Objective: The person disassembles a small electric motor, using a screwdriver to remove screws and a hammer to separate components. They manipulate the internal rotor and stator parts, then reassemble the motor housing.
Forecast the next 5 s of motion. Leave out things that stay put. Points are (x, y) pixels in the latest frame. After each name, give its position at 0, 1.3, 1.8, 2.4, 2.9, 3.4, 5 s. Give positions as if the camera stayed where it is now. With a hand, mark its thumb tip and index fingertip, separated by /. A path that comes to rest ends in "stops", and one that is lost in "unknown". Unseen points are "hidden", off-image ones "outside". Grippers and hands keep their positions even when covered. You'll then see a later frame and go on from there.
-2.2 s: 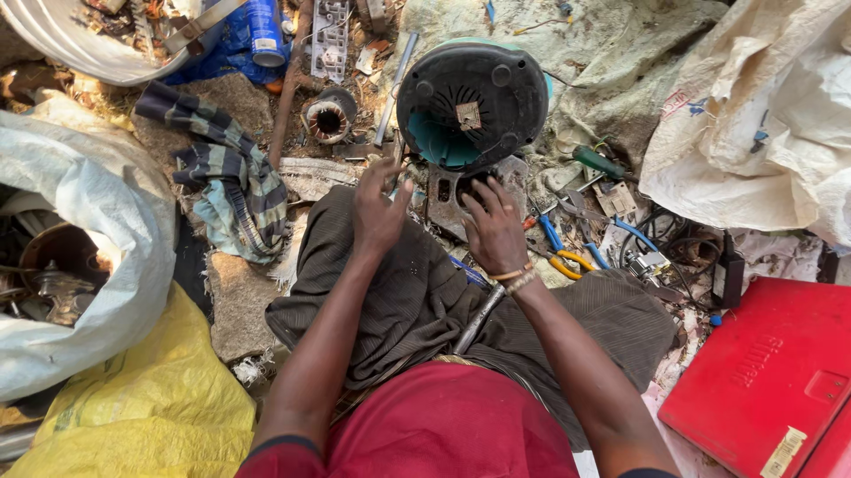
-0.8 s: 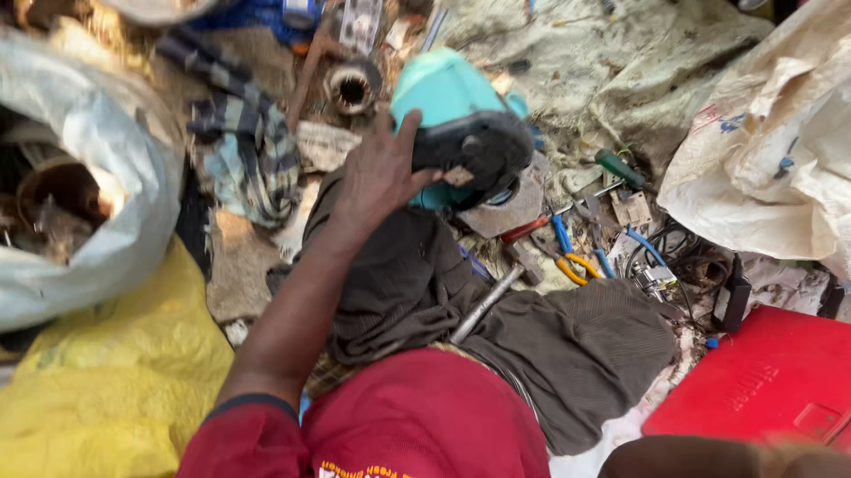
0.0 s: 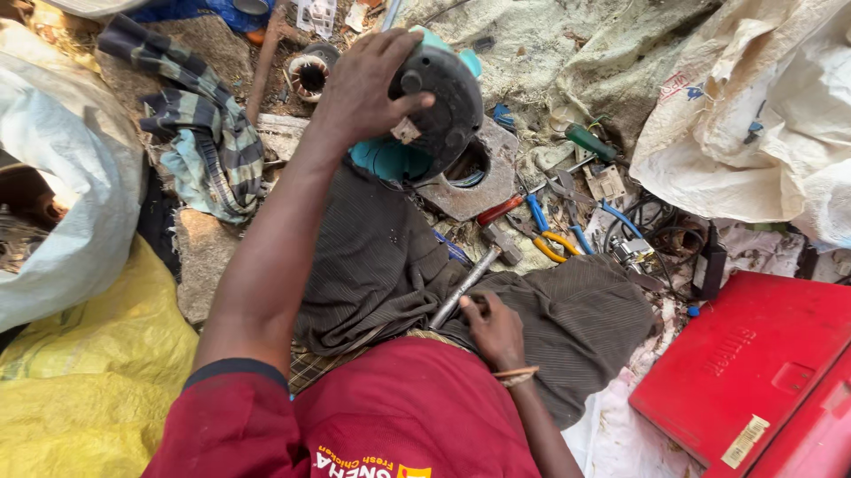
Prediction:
teal and black motor housing: (419, 109) (454, 62) (452, 60) (449, 57) (427, 113) (432, 113) (422, 136)
steel hammer: (472, 276) (628, 158) (501, 194) (473, 255) (470, 255) (469, 253) (467, 260)
red-handled screwdriver: (519, 199) (519, 199) (519, 199) (519, 199) (519, 199) (519, 199) (509, 242)
left hand: (434, 112)/(417, 35) outside (471, 74)/outside (407, 70)/(459, 17) (381, 136)/(408, 71) (440, 98)/(412, 29) unknown
right hand: (466, 301)/(479, 295) (523, 175)/(562, 166) (470, 247)/(483, 240) (454, 283)/(460, 279) (451, 284)/(460, 283) (453, 293)/(472, 279) (499, 239)/(495, 224)

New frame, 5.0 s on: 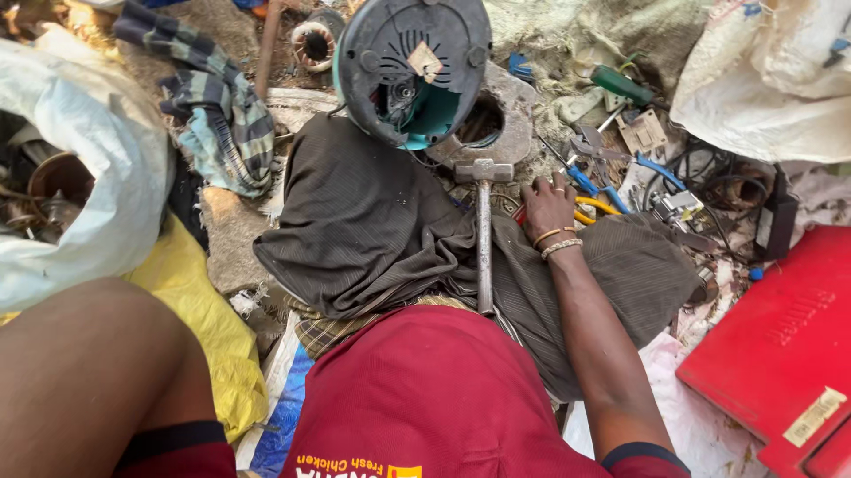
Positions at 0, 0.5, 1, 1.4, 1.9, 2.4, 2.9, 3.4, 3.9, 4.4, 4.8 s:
teal and black motor housing: (412, 66) (412, 66) (412, 66) (412, 70) (408, 64) (402, 63) (390, 64) (386, 64) (387, 65) (384, 61) (382, 53)
red-handled screwdriver: (535, 204) (538, 196) (607, 164) (494, 134) (405, 115) (360, 94) (385, 100) (359, 117) (335, 92) (329, 40) (420, 64)
right hand: (527, 203)/(522, 188) (528, 208)/(528, 191) (614, 175)/(627, 163) (584, 193)/(647, 186) (487, 188)/(531, 167) (444, 153)/(481, 110) (502, 158)/(490, 103) (473, 163)/(477, 85) (444, 143)/(461, 65) (385, 71)/(405, 13) (406, 78)/(413, 52)

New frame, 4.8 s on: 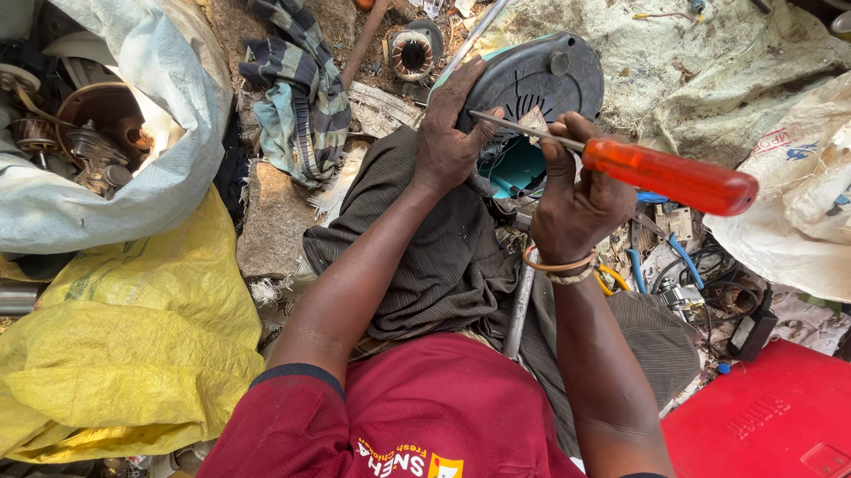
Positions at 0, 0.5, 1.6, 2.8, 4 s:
teal and black motor housing: (525, 109) (526, 107) (528, 109) (496, 106) (491, 116)
red-handled screwdriver: (612, 157) (623, 151) (635, 156) (777, 221) (687, 219)
left hand: (503, 118)/(481, 66) (503, 118)/(480, 66) (505, 121)/(483, 69) (529, 82)/(514, 26) (535, 102)/(528, 42)
right hand: (550, 143)/(570, 126) (540, 141)/(570, 113) (545, 140)/(565, 112) (740, 216)/outside (678, 222)/(762, 223)

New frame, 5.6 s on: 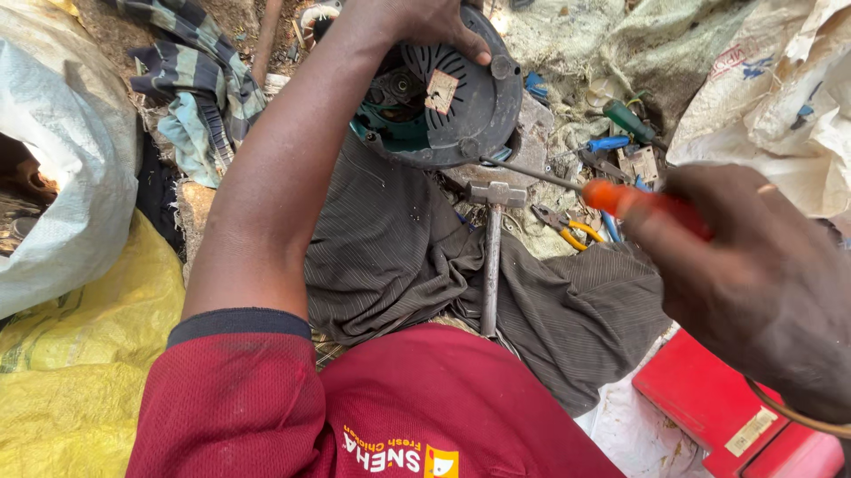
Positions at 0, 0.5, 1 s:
right hand: (638, 242)/(658, 203) (560, 190)/(600, 158) (542, 176)/(563, 163)

